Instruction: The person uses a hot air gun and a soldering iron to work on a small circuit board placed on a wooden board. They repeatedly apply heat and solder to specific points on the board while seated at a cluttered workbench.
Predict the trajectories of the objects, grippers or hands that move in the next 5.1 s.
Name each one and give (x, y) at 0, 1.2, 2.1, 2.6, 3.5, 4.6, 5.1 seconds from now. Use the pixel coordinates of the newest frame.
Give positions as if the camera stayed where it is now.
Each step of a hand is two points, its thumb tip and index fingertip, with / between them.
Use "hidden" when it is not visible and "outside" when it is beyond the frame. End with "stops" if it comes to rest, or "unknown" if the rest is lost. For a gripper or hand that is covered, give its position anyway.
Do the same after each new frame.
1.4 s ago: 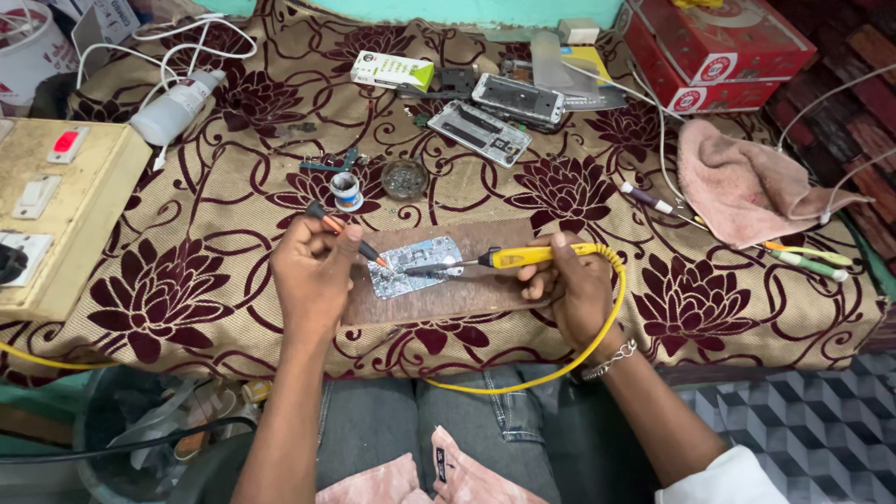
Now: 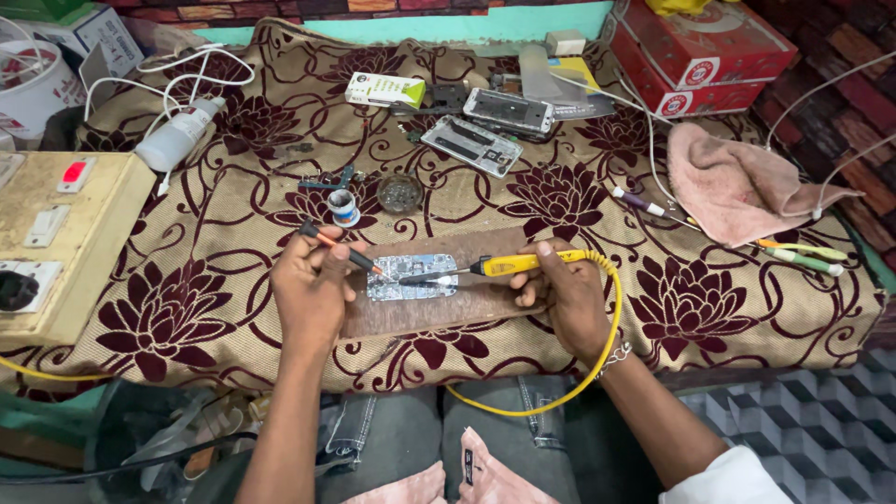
yellow soldering iron: (507, 265) (513, 263) (542, 257) (554, 254) (557, 244) (512, 259) (511, 258)
orange and black screwdriver: (346, 253) (359, 263) (353, 263) (364, 263) (347, 255) (356, 250) (355, 250)
left hand: (345, 241)/(342, 232) (361, 247)/(358, 257) (356, 245)/(349, 258) (367, 245)/(360, 262) (347, 239)/(343, 248) (362, 241)/(354, 246) (360, 239)/(353, 243)
right hand: (545, 246)/(523, 255) (552, 247)/(528, 256) (600, 227)/(563, 246) (601, 223)/(581, 246) (608, 227)/(577, 238) (551, 246)/(526, 253) (551, 246)/(526, 248)

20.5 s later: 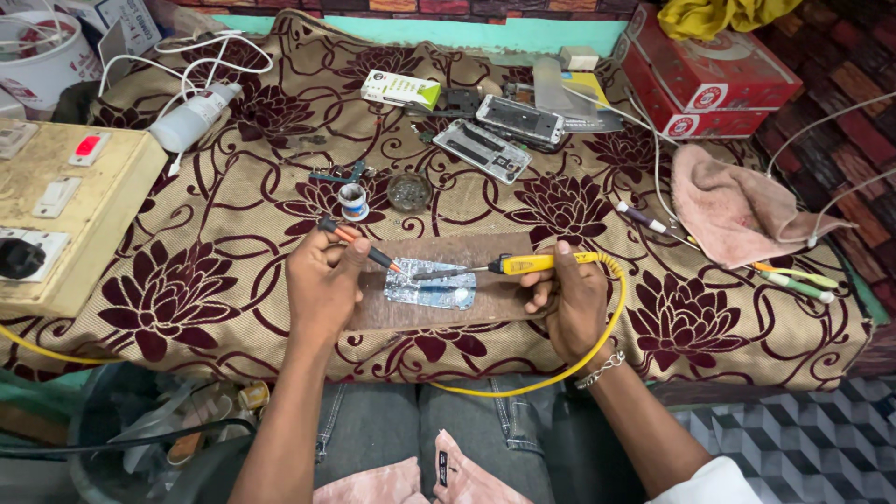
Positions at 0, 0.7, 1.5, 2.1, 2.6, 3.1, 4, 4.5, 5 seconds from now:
orange and black screwdriver: (364, 248) (363, 245) (357, 244) (361, 246) (360, 247) (359, 247) (374, 254) (382, 293) (364, 283)
left hand: (369, 237)/(360, 238) (365, 235)/(360, 236) (359, 238)/(354, 233) (368, 241)/(361, 239) (364, 242)/(357, 240) (363, 242)/(358, 240) (392, 259)/(372, 254) (376, 299)/(384, 280) (372, 278)/(363, 274)
right hand: (567, 244)/(535, 272) (569, 244)/(540, 268) (563, 245)/(533, 268) (566, 245)/(533, 271) (562, 246)/(533, 269) (562, 245)/(534, 266) (558, 249)/(540, 263) (549, 257)/(536, 266) (557, 252)/(539, 265)

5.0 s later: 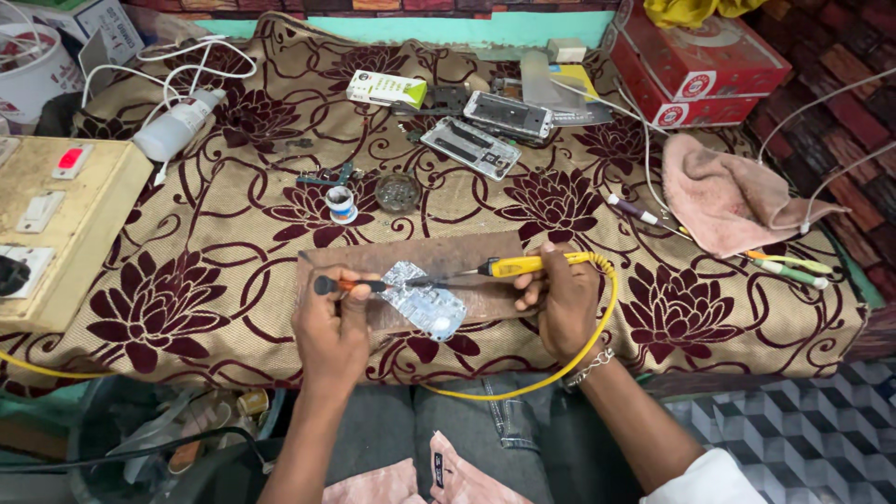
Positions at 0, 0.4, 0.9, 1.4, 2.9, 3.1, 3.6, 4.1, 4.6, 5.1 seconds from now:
orange and black screwdriver: (357, 286) (356, 288) (355, 288) (360, 299) (380, 292) (376, 291) (349, 300) (350, 307) (355, 281) (367, 262)
small blue circuit board: (421, 300) (422, 301) (422, 301) (422, 297) (428, 299) (430, 297) (420, 275) (415, 280) stops
left hand: (365, 280)/(356, 276) (368, 284)/(355, 280) (371, 284)/(359, 279) (374, 293)/(368, 282) (387, 272)/(357, 318) (385, 273)/(354, 312) (361, 286)/(353, 301) (356, 294)/(355, 304) (360, 273)/(360, 272) (364, 254)/(369, 255)
right hand: (551, 247)/(534, 260) (549, 259)/(535, 265) (548, 263)/(534, 264) (548, 259)/(536, 262) (554, 254)/(536, 258) (551, 254)/(535, 258) (555, 251)/(542, 254) (558, 249)/(540, 250) (539, 252)/(540, 244) (532, 255)/(531, 248)

